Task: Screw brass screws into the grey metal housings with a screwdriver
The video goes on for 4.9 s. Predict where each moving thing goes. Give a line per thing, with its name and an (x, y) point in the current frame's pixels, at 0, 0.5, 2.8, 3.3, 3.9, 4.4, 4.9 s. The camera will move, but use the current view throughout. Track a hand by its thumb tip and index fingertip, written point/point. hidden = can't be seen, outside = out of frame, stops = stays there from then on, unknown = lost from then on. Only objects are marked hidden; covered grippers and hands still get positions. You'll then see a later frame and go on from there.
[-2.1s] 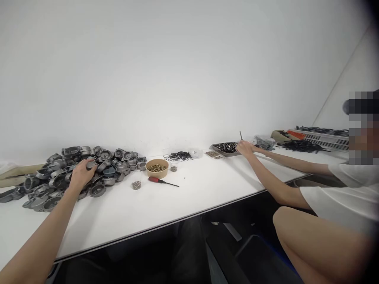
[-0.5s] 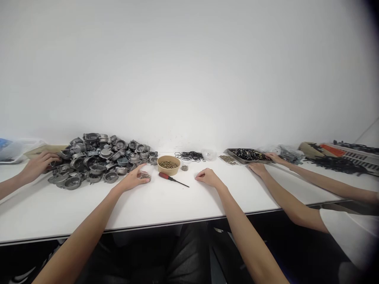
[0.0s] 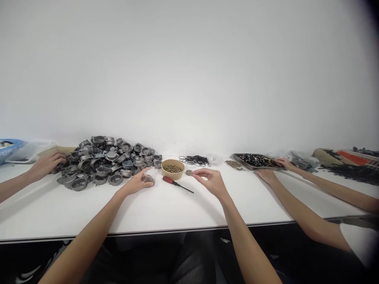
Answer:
right hand: (194, 174)/(193, 174) (183, 192)/(185, 187) (184, 173)/(186, 172) (186, 176)/(187, 175) (183, 172)/(184, 173) (171, 169)/(171, 170) (162, 178)/(162, 176)

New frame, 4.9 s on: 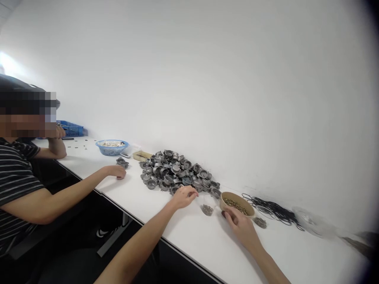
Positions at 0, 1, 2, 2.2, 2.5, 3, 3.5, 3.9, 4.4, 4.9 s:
small clear plastic cup: (207, 207) (209, 209) (217, 208) (211, 205) (213, 203) (213, 203) (215, 204) (215, 204) (213, 205) (211, 204)
left hand: (201, 197)/(199, 195) (213, 221)/(210, 200) (216, 222)/(211, 206) (214, 210)/(213, 202) (214, 207)/(212, 201) (217, 215)/(214, 202) (218, 215)/(217, 201) (216, 209)/(215, 201) stops
right hand: (227, 213)/(225, 210) (216, 217)/(216, 208) (212, 208)/(215, 199) (213, 212)/(215, 198) (211, 213)/(218, 196) (215, 214)/(219, 196) stops

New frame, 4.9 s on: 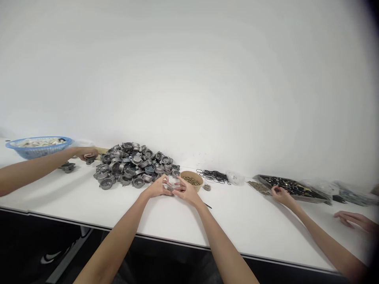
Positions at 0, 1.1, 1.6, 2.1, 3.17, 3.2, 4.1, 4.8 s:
left hand: (172, 188)/(172, 183) (172, 186)/(173, 181) (169, 180)/(168, 176) (172, 183)/(172, 179) (173, 189)/(175, 184) (173, 189)/(174, 183) (113, 187)/(113, 171) (116, 179)/(116, 169)
right hand: (173, 191)/(176, 176) (172, 193)/(176, 175) (174, 189)/(176, 178) (174, 191)/(176, 178) (170, 190)/(174, 183) (170, 190)/(174, 183) (128, 184)/(139, 169) (130, 178)/(140, 167)

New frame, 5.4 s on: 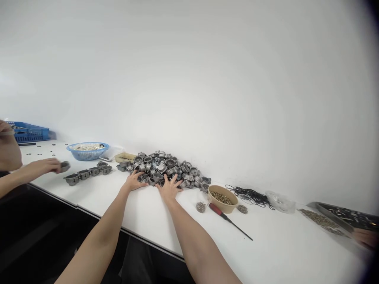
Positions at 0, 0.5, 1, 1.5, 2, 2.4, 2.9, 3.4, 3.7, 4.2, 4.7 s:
small clear plastic cup: (201, 205) (201, 205) (201, 205) (201, 205) (201, 205) (202, 202) (202, 197) (200, 187) (207, 192) (213, 187) (236, 190)
left hand: (145, 180)/(143, 173) (145, 182)/(143, 175) (145, 184)/(143, 176) (156, 179)/(153, 176) (204, 190)/(203, 188) (201, 201)/(201, 194) (203, 202)/(202, 194) (205, 193)/(202, 180) (206, 195)/(208, 183) (206, 192)/(202, 175) (202, 195)/(201, 192)
right hand: (157, 184)/(166, 174) (160, 186)/(167, 176) (160, 195)/(165, 180) (206, 186)/(202, 187) (210, 197)/(208, 191) (214, 202)/(206, 195) (204, 200)/(206, 204) (206, 203)/(205, 185) (206, 198)/(204, 187) (211, 192)/(212, 183) (232, 195)/(242, 202)

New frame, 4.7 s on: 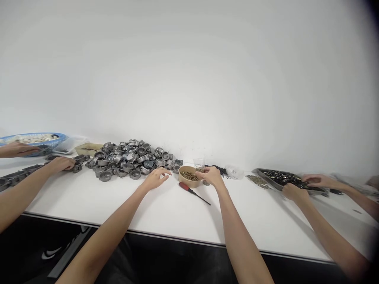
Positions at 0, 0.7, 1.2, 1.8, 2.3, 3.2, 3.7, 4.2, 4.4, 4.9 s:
small clear plastic cup: (200, 167) (197, 173) (195, 173) (195, 164) (196, 164) (173, 169) (164, 178) (168, 178) stops
left hand: (170, 176)/(170, 174) (171, 183)/(170, 182) (171, 184)/(170, 182) (171, 184)/(170, 183) (171, 184)/(170, 183) (169, 168)/(168, 161) (168, 178)/(167, 173) stops
right hand: (196, 172)/(204, 177) (195, 177)/(198, 174) (195, 174)/(201, 172) (199, 165)/(203, 166) (200, 162)/(204, 160) (180, 169)/(180, 166) (183, 169)/(184, 169) (189, 166)/(189, 167) stops

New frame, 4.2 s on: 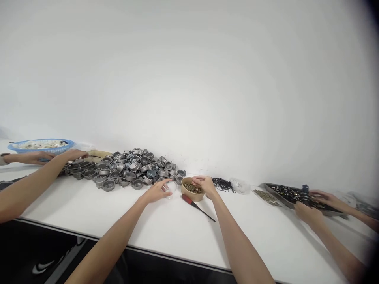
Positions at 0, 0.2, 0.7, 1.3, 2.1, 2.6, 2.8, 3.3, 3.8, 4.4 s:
left hand: (171, 192)/(170, 184) (171, 192)/(171, 184) (171, 192)/(171, 184) (172, 193)/(172, 182) (182, 189)/(184, 185) (184, 189)/(185, 186) (184, 187)/(185, 186) (179, 183)/(180, 181) (176, 184)/(178, 181) (174, 187)/(173, 186)
right hand: (193, 178)/(192, 179) (194, 178)/(193, 178) (194, 178)/(193, 178) (190, 178)/(190, 175) (182, 187)/(179, 174) (182, 184)/(180, 176) (181, 183)/(180, 175) (178, 178)/(179, 176) (199, 172)/(200, 172) (216, 184)/(216, 185)

